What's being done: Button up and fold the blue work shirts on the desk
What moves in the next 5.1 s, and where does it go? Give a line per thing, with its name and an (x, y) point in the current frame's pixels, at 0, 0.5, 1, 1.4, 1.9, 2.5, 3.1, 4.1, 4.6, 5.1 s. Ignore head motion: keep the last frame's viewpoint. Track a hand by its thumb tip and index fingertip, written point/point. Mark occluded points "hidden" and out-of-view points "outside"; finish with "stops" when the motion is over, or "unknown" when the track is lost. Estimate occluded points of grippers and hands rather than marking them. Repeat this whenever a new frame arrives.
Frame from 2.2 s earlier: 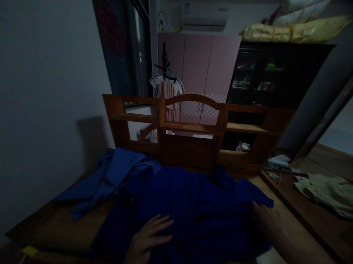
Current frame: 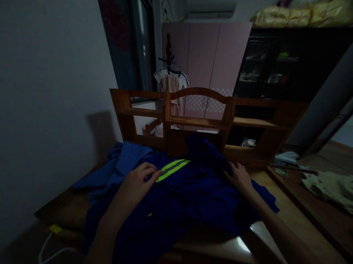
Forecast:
dark blue work shirt with neon reflective stripes: (179, 194) (192, 197) (196, 201) (197, 200) (201, 200) (196, 200) stops
left hand: (158, 172)/(157, 175) (174, 160)/(174, 159) (182, 160)/(179, 150) (196, 186)/(198, 174) (197, 189)/(199, 168) (181, 180)/(184, 166) (174, 173)/(176, 171) (177, 171)/(182, 168) stops
right hand: (226, 171)/(230, 163) (267, 185)/(265, 182) (278, 196)/(279, 186) (275, 211)/(269, 197) (279, 177)/(283, 169) (278, 233)/(271, 216) (187, 172)/(185, 167) (188, 171)/(186, 171) stops

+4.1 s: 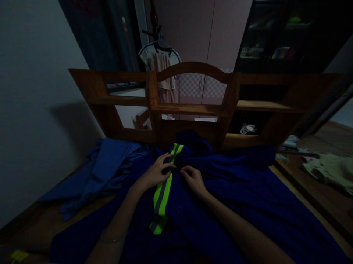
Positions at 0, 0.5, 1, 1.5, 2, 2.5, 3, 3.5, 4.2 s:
left hand: (170, 171)/(176, 168) (173, 172)/(175, 171) (173, 172)/(176, 170) (173, 174)/(174, 174) (176, 179)/(176, 178) (176, 175)/(176, 173) (174, 174)/(176, 170) (174, 174)/(175, 169) (174, 173)/(176, 164)

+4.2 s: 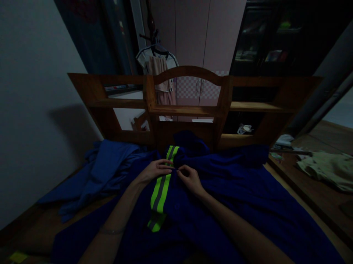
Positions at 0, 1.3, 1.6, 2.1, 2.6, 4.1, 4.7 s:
left hand: (171, 172)/(173, 164) (170, 161)/(171, 161) (174, 162)/(174, 162) (195, 189)/(196, 179) (193, 185)/(196, 182) (194, 179)/(197, 178) (194, 179)/(193, 180)
right hand: (179, 171)/(178, 172) (195, 180)/(191, 171) (197, 187)/(195, 177) (199, 186)/(198, 180) (200, 188)/(198, 182) (201, 179)/(198, 180) (200, 179)/(198, 179)

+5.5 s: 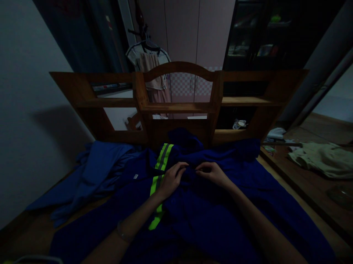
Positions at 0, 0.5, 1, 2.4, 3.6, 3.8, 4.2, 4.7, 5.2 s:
left hand: (185, 169)/(189, 166) (171, 159)/(175, 157) (175, 162)/(176, 155) (199, 175)/(202, 169) (200, 173)/(202, 169) (199, 172)/(203, 169) (200, 173)/(205, 165) (200, 170)/(204, 166) (201, 172)/(203, 172)
right hand: (198, 172)/(196, 170) (206, 173)/(202, 168) (206, 174)/(203, 172) (207, 174)/(202, 170) (207, 172)/(203, 169) (207, 172)/(202, 171) (208, 172)/(203, 168) (207, 171)/(204, 169) (207, 170)/(208, 170)

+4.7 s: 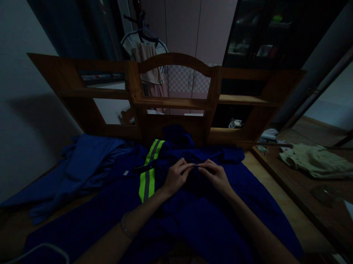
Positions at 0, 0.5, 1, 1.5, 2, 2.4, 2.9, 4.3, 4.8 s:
dark blue work shirt with neon reflective stripes: (173, 199) (174, 200) (173, 201) (174, 199) (171, 198) (170, 196) (172, 192) (173, 197) (173, 198)
left hand: (192, 167)/(197, 164) (194, 170)/(196, 170) (195, 169)/(196, 170) (182, 158)/(184, 158) (167, 156)/(171, 153) (198, 180)/(205, 172) (192, 168)/(196, 166) (193, 175)/(197, 168) (192, 175)/(197, 168)
right hand: (200, 169)/(198, 167) (200, 168)/(201, 168) (202, 167)/(202, 167) (208, 167)/(206, 158) (217, 187)/(212, 186) (217, 158)/(214, 157) (210, 168)/(206, 172) (204, 171)/(199, 169) (204, 171)/(199, 169)

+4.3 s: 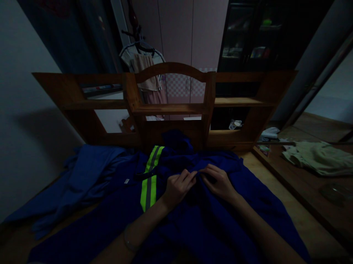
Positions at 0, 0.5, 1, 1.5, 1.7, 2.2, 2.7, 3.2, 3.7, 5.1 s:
left hand: (193, 180)/(197, 172) (192, 180)/(197, 173) (193, 178)/(197, 172) (193, 177)/(197, 172) (193, 177)/(197, 172) (193, 175)/(196, 173) (193, 176)/(198, 171) (193, 175)/(197, 173) (186, 170)/(192, 163) (198, 177)/(200, 176)
right hand: (203, 176)/(199, 173) (203, 175)/(199, 173) (204, 173)/(199, 172) (202, 174)/(198, 173) (202, 174)/(199, 173) (202, 173)/(202, 171) (202, 173)/(202, 171) (202, 174)/(203, 172) (209, 176)/(205, 168) (206, 180)/(204, 176)

